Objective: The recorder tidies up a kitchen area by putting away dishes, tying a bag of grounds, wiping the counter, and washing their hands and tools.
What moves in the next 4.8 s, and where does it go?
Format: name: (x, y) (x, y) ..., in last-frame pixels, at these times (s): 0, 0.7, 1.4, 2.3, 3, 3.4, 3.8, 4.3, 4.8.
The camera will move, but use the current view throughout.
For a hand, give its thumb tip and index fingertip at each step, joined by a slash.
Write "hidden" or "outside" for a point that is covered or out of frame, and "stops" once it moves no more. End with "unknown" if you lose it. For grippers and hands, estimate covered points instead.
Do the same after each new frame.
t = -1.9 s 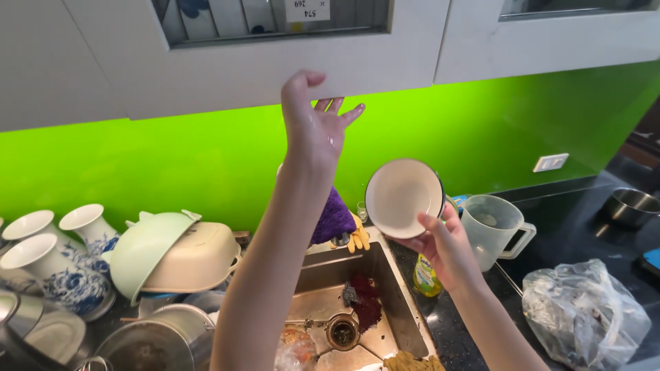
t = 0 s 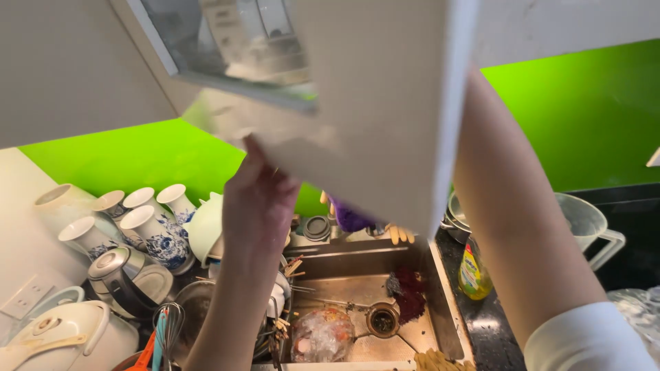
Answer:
clear plastic bag of dark grounds: (639, 314) (639, 314) (639, 314) outside outside outside outside outside outside
right hand: outside outside/(429, 355) outside outside outside/(648, 354) outside outside outside outside

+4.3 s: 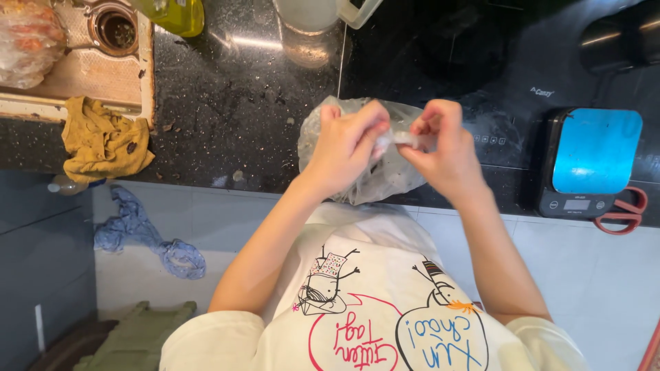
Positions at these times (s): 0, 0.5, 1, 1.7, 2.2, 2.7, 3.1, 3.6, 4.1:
clear plastic bag of dark grounds: (365, 153) (363, 154) (363, 151) (331, 152) (138, 254) (13, 268) outside outside outside
mustard yellow cloth: (105, 142) (105, 142) (105, 142) (105, 142) (105, 142) (105, 142) (105, 142) (105, 142) (177, 119)
left hand: (383, 129)/(383, 129) (382, 138)/(382, 136) (365, 155)/(364, 153) (325, 196)/(321, 188) (282, 241)/(271, 241) (125, 282)/(100, 281) (58, 287)/(32, 288) (50, 277)/(27, 275) (44, 275)/(19, 272)
right hand: (398, 148)/(421, 114) (407, 145)/(398, 129) (402, 167)/(411, 149) (491, 98)/(474, 101) (287, 212)/(266, 195) (146, 134)/(141, 122) (152, 114)/(148, 107) (70, 66)/(46, 42) (138, 128)/(108, 107)

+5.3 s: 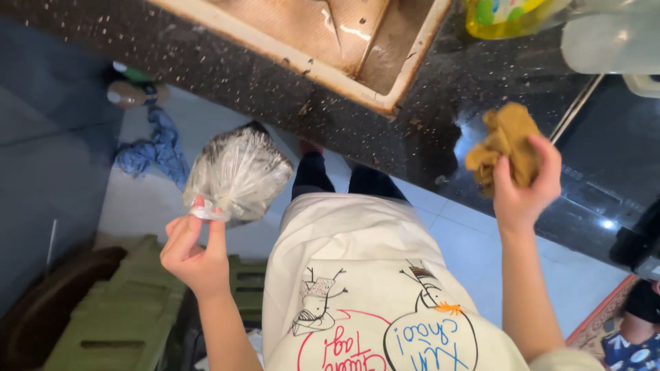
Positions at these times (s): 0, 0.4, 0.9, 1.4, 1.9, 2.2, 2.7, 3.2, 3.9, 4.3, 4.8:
clear plastic bag of dark grounds: (239, 175) (244, 172) (219, 204) (206, 185) (222, 202) (249, 167) (261, 193) (234, 174) (267, 180) (334, 190) (408, 171)
mustard yellow cloth: (505, 147) (433, 156) (343, 84) outside (417, 142) (568, 124) outside (501, 112) (511, 105) stops
translucent plastic pitcher: (614, 46) (614, 46) (614, 46) (614, 46) (614, 46) (614, 46) (614, 46) (614, 46) (614, 46) outside outside
left hand: (220, 213)/(209, 208) (219, 212)/(205, 203) (199, 235)/(180, 226) (185, 242)/(166, 236) (195, 238)/(180, 232) (193, 223)/(178, 215) (207, 237)/(202, 230) (193, 217)/(182, 212) (186, 228)/(197, 228) (270, 227)/(275, 228) unknown
right hand: (498, 160)/(515, 146) (423, 170)/(436, 153) (359, 104)/(356, 76) outside (428, 153)/(435, 138) (565, 129)/(590, 115) outside (508, 114)/(540, 97) outside outside outside

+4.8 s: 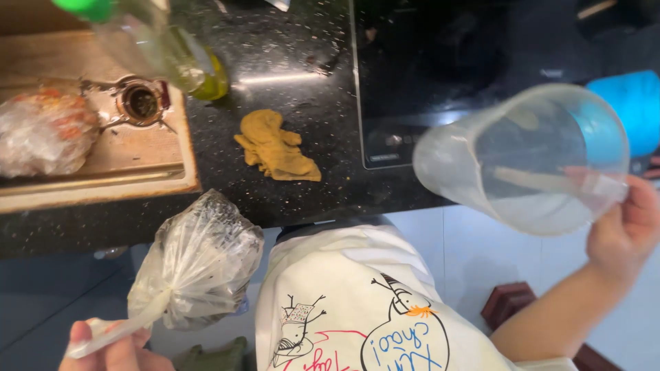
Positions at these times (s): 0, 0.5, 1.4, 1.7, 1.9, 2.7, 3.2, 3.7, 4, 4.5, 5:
clear plastic bag of dark grounds: (199, 245) (243, 198) (221, 212) (221, 206) (217, 198) (230, 189) (246, 172) (202, 207) (197, 211) (201, 212) (195, 214)
translucent plastic pitcher: (526, 160) (590, 191) (451, 204) stops
right hand: (604, 193)/(602, 181) (627, 233)/(640, 226) (235, 212)/(232, 200) (245, 181)/(239, 179) (259, 158)/(250, 158) (274, 151)/(275, 148) (347, 127)/(347, 127) (375, 42)/(388, 37) (359, 50)/(363, 48) (325, 72)/(327, 70) (241, 219)/(233, 209)

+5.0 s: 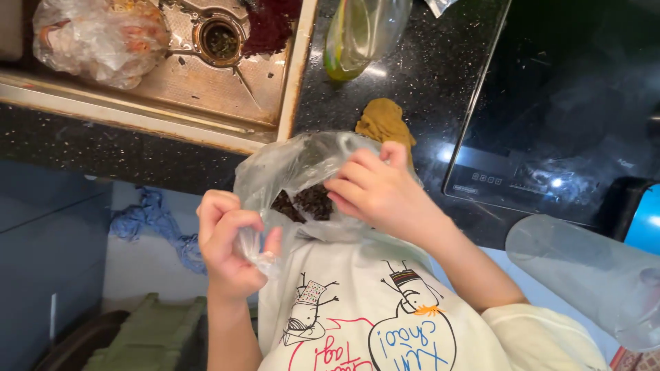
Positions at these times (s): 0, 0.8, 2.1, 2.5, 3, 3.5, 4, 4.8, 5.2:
clear plastic bag of dark grounds: (299, 191) (326, 186) (369, 239) (379, 246) (381, 222) (393, 229) (390, 238) (390, 239) (402, 241)
mustard yellow cloth: (386, 124) (386, 124) (386, 124) (386, 124) (386, 124) (403, 152) (491, 138) (547, 60) (501, 79)
left hand: (277, 230)/(258, 224) (301, 289)/(269, 253) (340, 273)/(293, 230) (356, 276)/(305, 234) (361, 259)/(315, 224) (366, 262)/(309, 216) (360, 258)/(298, 209) (352, 269)/(307, 225) (366, 274)/(321, 227)
right hand: (339, 208)/(340, 197) (354, 87)/(347, 78) (548, 78)/(555, 86) (539, 81)/(544, 87) (393, 263)/(384, 237) (417, 184)/(407, 162) (482, 158)/(513, 129) (579, 53)/(589, 35) (508, 94)/(495, 71)

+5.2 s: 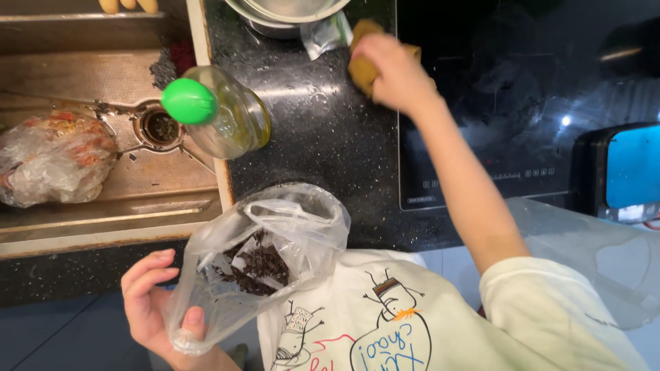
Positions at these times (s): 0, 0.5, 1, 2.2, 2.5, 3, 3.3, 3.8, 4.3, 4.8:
clear plastic bag of dark grounds: (263, 258) (242, 252) (257, 240) (232, 233) (221, 246) (194, 322) (149, 363) (152, 325) (148, 359) (100, 325)
mustard yellow cloth: (371, 60) (330, 137) (370, 154) (299, 87) stops
left hand: (198, 307)/(169, 271) (151, 315)/(120, 282) (178, 289)/(156, 247) (156, 287)/(133, 265) (175, 314)/(155, 284) outside outside outside outside outside
right hand: (383, 71)/(358, 55) (328, 169)/(305, 151) (369, 174)/(370, 153) (310, 158)/(322, 102) (277, 168)/(272, 157) (274, 360)/(252, 351) outside (182, 358)/(158, 370) (180, 369)/outside (174, 355)/outside

